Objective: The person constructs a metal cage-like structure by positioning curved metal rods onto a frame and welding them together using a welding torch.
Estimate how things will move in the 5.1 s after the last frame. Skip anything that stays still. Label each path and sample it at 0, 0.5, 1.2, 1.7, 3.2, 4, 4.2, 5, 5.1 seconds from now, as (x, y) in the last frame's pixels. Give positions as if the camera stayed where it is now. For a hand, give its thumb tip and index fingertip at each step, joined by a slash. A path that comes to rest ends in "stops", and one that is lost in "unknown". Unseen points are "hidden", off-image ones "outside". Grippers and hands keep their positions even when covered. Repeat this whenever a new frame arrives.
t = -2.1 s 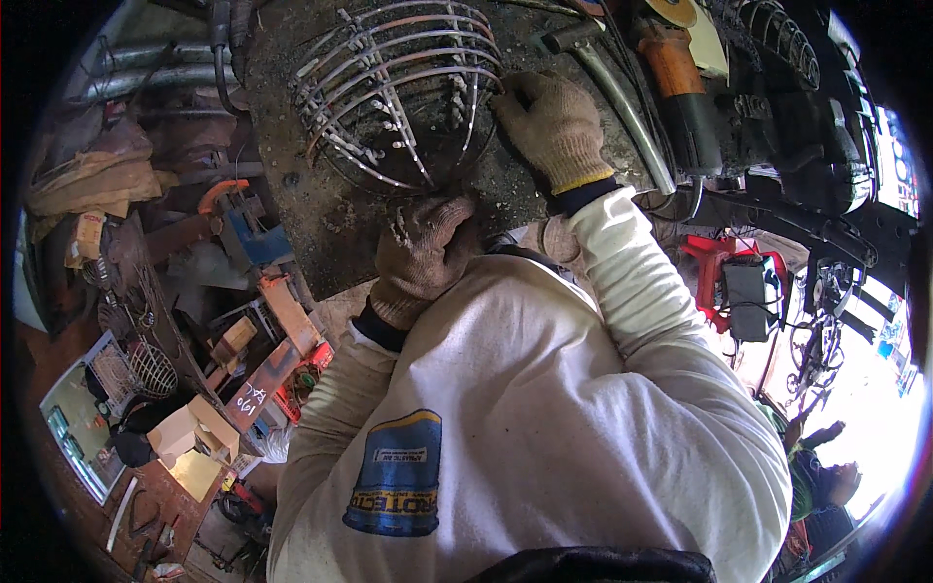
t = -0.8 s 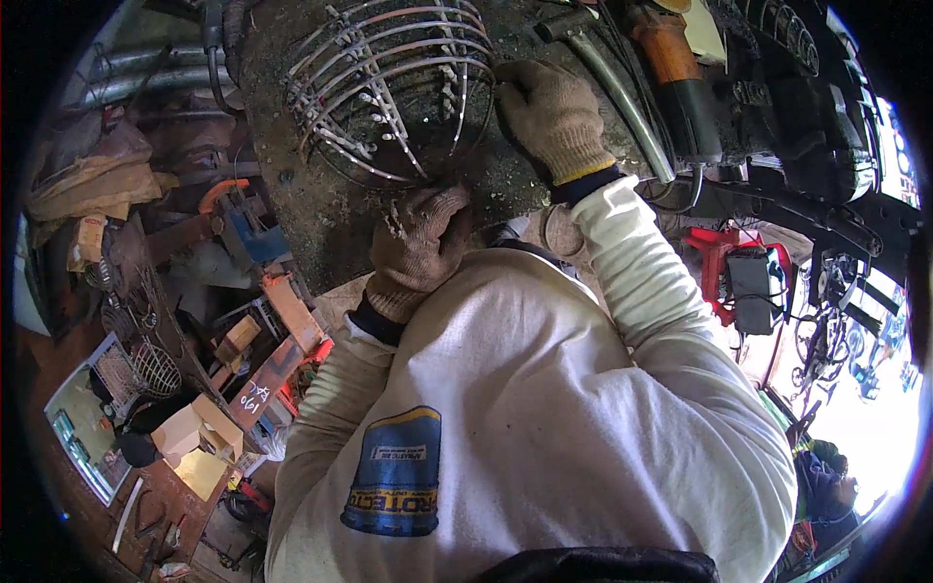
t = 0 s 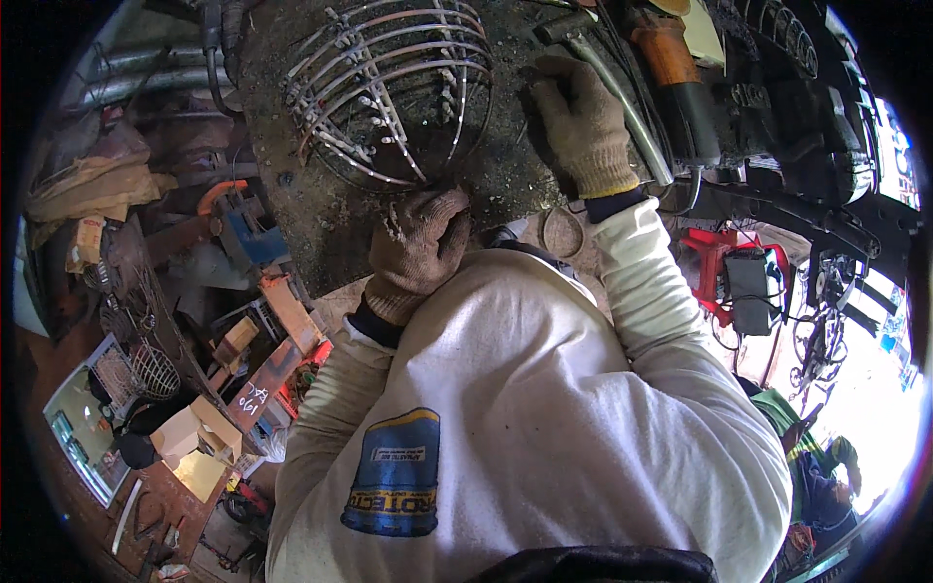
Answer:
small metal rod piece: hidden hidden hidden hidden (522, 113) (489, 185) (487, 181) (476, 166) (473, 173)
left hand: (462, 218)/(463, 196) (465, 229)/(476, 191) (451, 204)/(455, 179) (433, 205)/(429, 184) (436, 211)/(437, 189) (470, 200)/(466, 184) (477, 197)/(477, 171) (467, 167)/(476, 141) (464, 174)/(473, 149)
right hand: (542, 83)/(544, 67) (490, 208)/(471, 165) (538, 157)/(532, 136) (569, 137)/(574, 122) (535, 127)/(530, 107) (498, 202)/(479, 165) (532, 156)/(527, 139) (502, 99)/(499, 82) (501, 99)/(497, 84)

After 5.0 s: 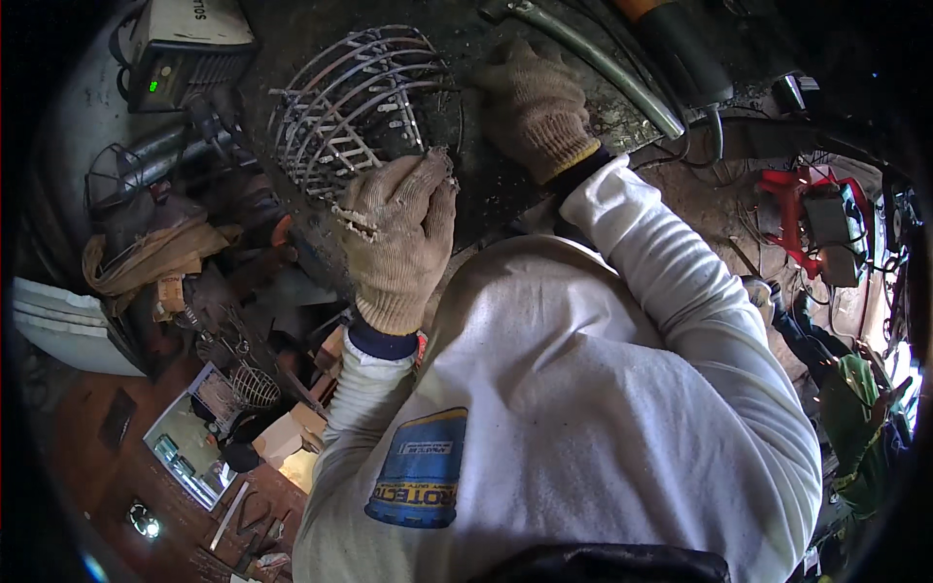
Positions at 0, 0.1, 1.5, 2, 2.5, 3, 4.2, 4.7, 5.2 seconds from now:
small metal rod piece: (450, 178) (450, 185) hidden (458, 195) (421, 234) hidden hidden hidden hidden
left hand: (443, 181)/(440, 156) (445, 188)/(441, 164) (481, 171)/(481, 152) (449, 202)/(447, 197) (424, 242)/(409, 227) (408, 252)/(392, 222) (394, 235)/(383, 215) (353, 193)/(347, 194) (359, 193)/(347, 202)
right hand: (477, 94)/(469, 77) (477, 93)/(468, 79) (495, 174)/(494, 155) (500, 201)/(485, 163) (504, 177)/(502, 159) (455, 186)/(465, 168) (511, 154)/(493, 128) (532, 114)/(525, 91) (532, 110)/(530, 90)

